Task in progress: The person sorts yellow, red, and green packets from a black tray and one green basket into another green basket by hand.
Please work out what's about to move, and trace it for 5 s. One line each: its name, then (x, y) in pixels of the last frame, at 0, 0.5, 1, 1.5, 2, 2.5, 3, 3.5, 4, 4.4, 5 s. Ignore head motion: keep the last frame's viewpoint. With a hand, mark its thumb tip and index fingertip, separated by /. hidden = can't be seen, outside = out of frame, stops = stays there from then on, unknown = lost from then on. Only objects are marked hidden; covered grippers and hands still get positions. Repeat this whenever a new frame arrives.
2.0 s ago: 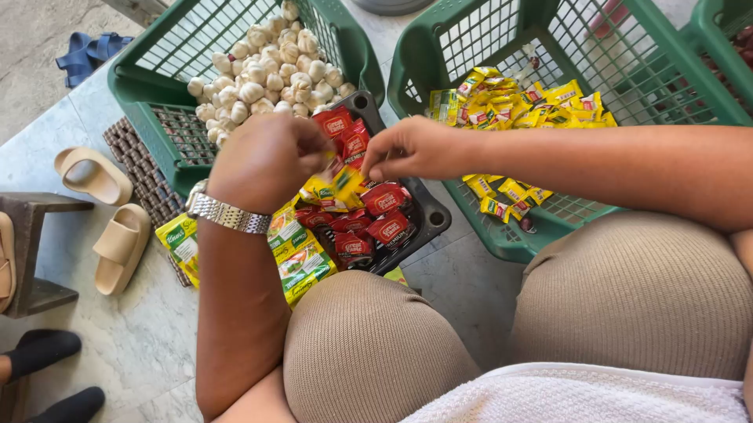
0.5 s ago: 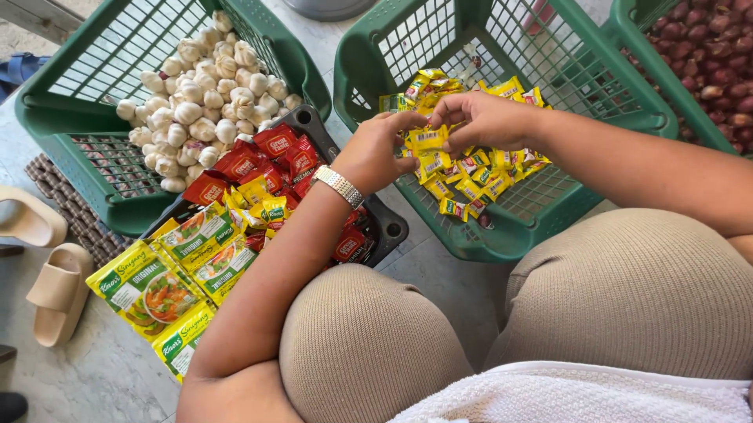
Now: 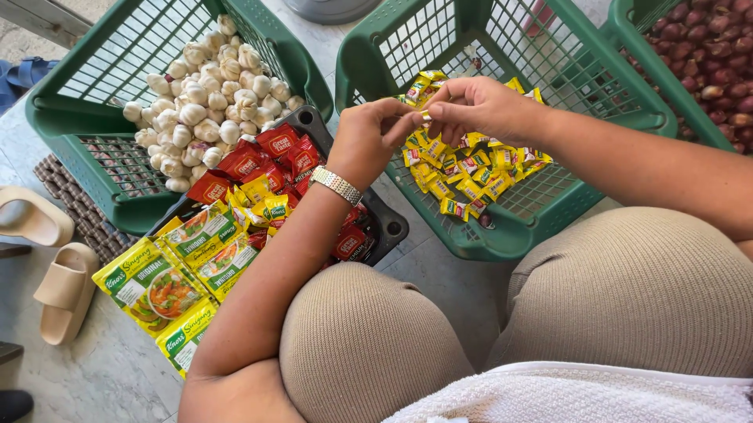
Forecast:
small yellow Knorr cube packet: (424, 119) (362, 135) (266, 187) hidden hidden hidden hidden hidden hidden hidden hidden
small yellow packet with blue label: hidden hidden hidden hidden (482, 202) (430, 143) (402, 157) (366, 166) (264, 198) (252, 193) (252, 193)
left hand: (419, 119)/(412, 116) (356, 123)/(350, 122) (254, 203)/(253, 194) (382, 163)/(387, 135) (415, 167)/(422, 136) (407, 167)/(415, 136) (393, 163)/(399, 146) (357, 151)/(366, 135) (251, 181)/(264, 174) (354, 179)/(354, 145) (394, 170)/(400, 137)
right hand: (434, 109)/(427, 117) (375, 134)/(385, 147) (366, 186)/(358, 182) (447, 172)/(437, 169) (489, 189)/(483, 187) (441, 144)/(430, 132) (425, 135)/(412, 139) (390, 166)/(393, 173) (386, 153)/(368, 170) (436, 177)/(422, 169) (504, 170)/(496, 166)

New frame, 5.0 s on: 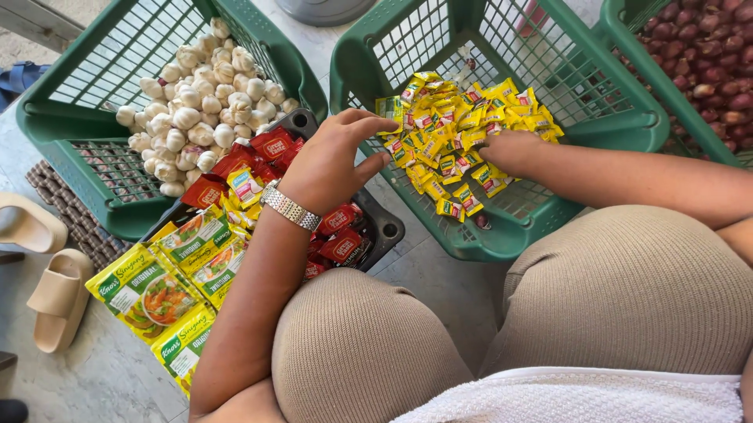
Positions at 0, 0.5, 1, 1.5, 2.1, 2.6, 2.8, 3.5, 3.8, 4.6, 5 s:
small yellow Knorr cube packet: hidden (425, 155) (401, 153) (267, 200) (269, 209) (269, 209) (269, 209) (269, 209) hidden hidden hidden
small yellow Knorr cube packet: hidden hidden hidden hidden hidden (439, 147) (413, 136) (278, 179) (271, 178) (250, 174) (250, 174)
small yellow Knorr cube packet: hidden hidden hidden hidden hidden hidden hidden hidden hidden (408, 136) (319, 154)
left hand: (389, 160)/(395, 126) (402, 156)/(400, 130) (393, 152)/(384, 149) (268, 196)/(263, 187) (421, 165)/(426, 138) (411, 159)/(414, 132) (407, 149)/(399, 125) (243, 195)/(247, 189) (273, 158)/(266, 142) (365, 150)/(363, 120) (303, 149)/(305, 138)
right hand: (498, 164)/(490, 160) (451, 155)/(444, 148) (425, 154)/(418, 154) (415, 160)/(400, 156) (484, 192)/(454, 186) (457, 167)/(449, 157) (436, 137)/(426, 129) (514, 187)/(490, 167) (508, 172)/(489, 169) (424, 130)/(414, 116) (335, 147)/(323, 128)

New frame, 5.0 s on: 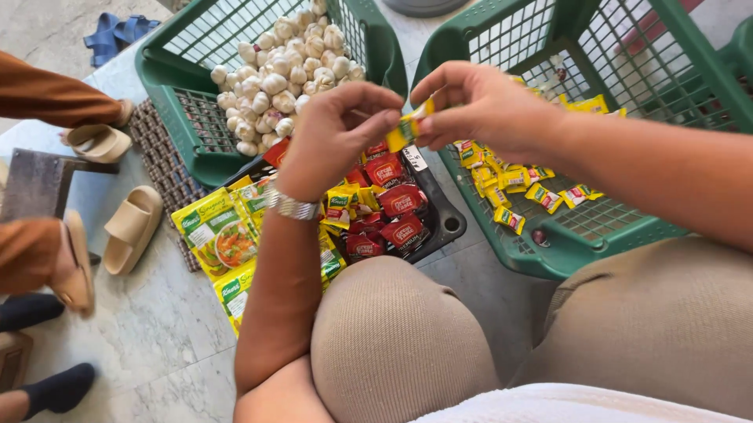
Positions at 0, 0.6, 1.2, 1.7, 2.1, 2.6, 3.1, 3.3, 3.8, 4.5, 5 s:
small yellow Knorr cube packet: (407, 127) (350, 158) hidden hidden hidden hidden hidden hidden hidden hidden hidden
small yellow Knorr cube packet: hidden hidden (544, 197) (489, 126) (468, 137) (337, 161) (350, 152) (350, 152) (350, 152) hidden hidden
small yellow Knorr cube packet: hidden hidden hidden hidden hidden hidden hidden hidden (536, 136) (454, 107) (316, 199)
left hand: (396, 118)/(398, 109) (367, 170)/(370, 142) (498, 139)/(508, 112) (478, 137)/(469, 116) (455, 140)/(450, 134) (321, 162)/(313, 152) (485, 109)/(486, 89) (534, 123)/(540, 107) (508, 143)/(516, 119) (442, 115)/(430, 111) (317, 193)/(313, 176)
right hand: (425, 122)/(415, 103) (438, 133)/(429, 120) (544, 198)/(530, 192) (496, 129)/(472, 125) (484, 140)/(479, 136) (527, 168)/(516, 154) (562, 199)/(527, 184) (562, 200)/(534, 176) (542, 137)/(533, 124) (471, 110)/(461, 97) (464, 156)/(445, 140)

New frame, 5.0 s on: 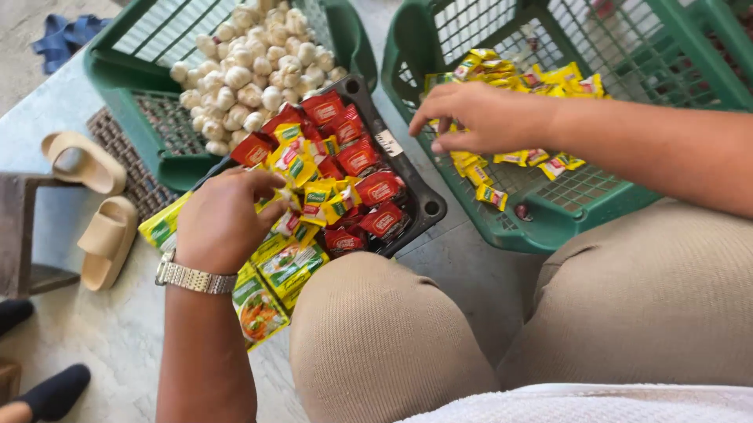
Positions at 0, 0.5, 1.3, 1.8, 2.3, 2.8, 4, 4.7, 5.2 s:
small yellow Knorr cube packet: hidden hidden (497, 123) (484, 106) (494, 78) (472, 67) hidden hidden hidden
small yellow Knorr cube packet: hidden hidden hidden hidden hidden hidden (467, 130) (409, 158) (289, 155)
small yellow Knorr cube packet: hidden hidden hidden hidden hidden hidden (490, 135) (493, 156) (391, 147)
left hand: (286, 206)/(280, 188) (531, 148)/(524, 139) (493, 142)/(499, 110) (483, 102)/(471, 98) (481, 75)/(469, 74) (469, 68)/(455, 62) (460, 124)/(464, 115) (406, 151)/(410, 140) (291, 165)/(285, 136)
right hand: (437, 151)/(416, 136) (514, 167)/(502, 150) (507, 126)/(489, 115) (498, 118)/(487, 101) (520, 83)/(511, 65) (569, 150)/(568, 119) (492, 127)/(462, 110) (469, 142)/(461, 145) (401, 143)/(382, 130)

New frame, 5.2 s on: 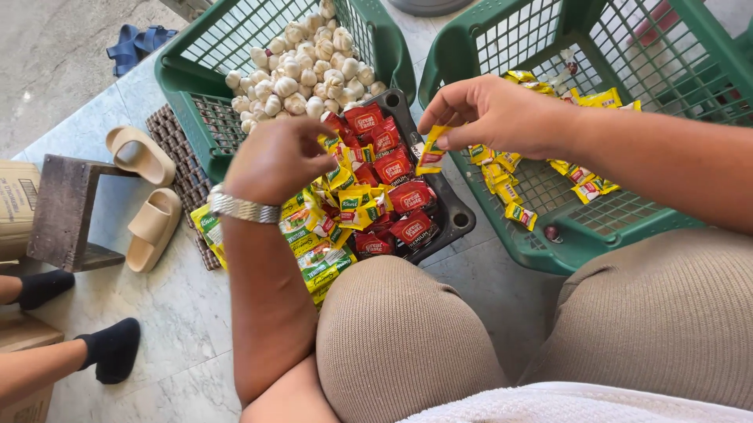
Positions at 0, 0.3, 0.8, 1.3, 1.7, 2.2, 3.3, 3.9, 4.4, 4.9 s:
small yellow Knorr cube packet: (432, 150) (441, 153) (440, 139) (317, 169) (322, 170) hidden hidden hidden hidden hidden
small yellow Knorr cube packet: hidden hidden hidden hidden hidden hidden (465, 115) (401, 119) (340, 163) (340, 160)
small yellow Knorr cube packet: hidden hidden hidden hidden hidden hidden (496, 121) (441, 112) (387, 163) (393, 165)
small yellow Knorr cube packet: hidden hidden hidden hidden hidden hidden (516, 130) (460, 131) (411, 153) (418, 145)
left hand: (336, 162)/(332, 135) (433, 158)/(430, 145) (434, 153)/(435, 130) (303, 188)/(313, 171) (320, 178)/(311, 158) (430, 107)/(422, 87) (475, 137)/(473, 126) (404, 133)/(401, 110) (330, 182)/(320, 154) (381, 164)/(368, 159)
right hand: (442, 147)/(424, 134) (447, 153)/(438, 137) (459, 136)/(451, 111) (469, 139)/(460, 129) (499, 117)/(494, 107) (590, 164)/(565, 129) (504, 119)/(483, 117) (428, 120)/(429, 131) (397, 171)/(388, 155) (397, 165)/(392, 162)

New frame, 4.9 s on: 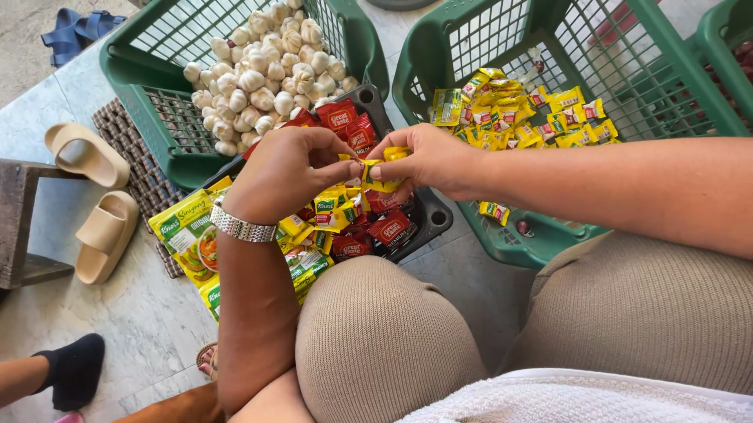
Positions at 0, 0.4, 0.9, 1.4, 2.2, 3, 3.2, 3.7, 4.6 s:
small yellow Knorr cube packet: (369, 173) (320, 196) (303, 215) (303, 215) hidden hidden hidden hidden hidden
small yellow Knorr cube packet: (395, 156) (391, 165) (361, 172) (352, 179) (320, 186) (320, 186) (320, 186) hidden hidden
small yellow Knorr cube packet: hidden hidden hidden hidden hidden (521, 132) (489, 121) (369, 125) (274, 182)
small yellow Knorr cube packet: hidden hidden hidden hidden hidden hidden (495, 149) (406, 162) (339, 162)
left hand: (357, 171)/(344, 166) (310, 199)/(299, 188) (358, 163)/(354, 154) (340, 167)/(336, 159) (302, 138)/(300, 117) (438, 137)/(440, 116) (443, 142)/(454, 106) (386, 140)/(376, 112) (269, 197)/(264, 187)
right hand: (373, 171)/(368, 168) (372, 174)/(371, 168) (370, 171)/(363, 140) (369, 179)/(364, 175) (462, 119)/(455, 104) (525, 148)/(522, 125) (501, 135)/(489, 118) (388, 147)/(380, 155) (347, 163)/(330, 156)

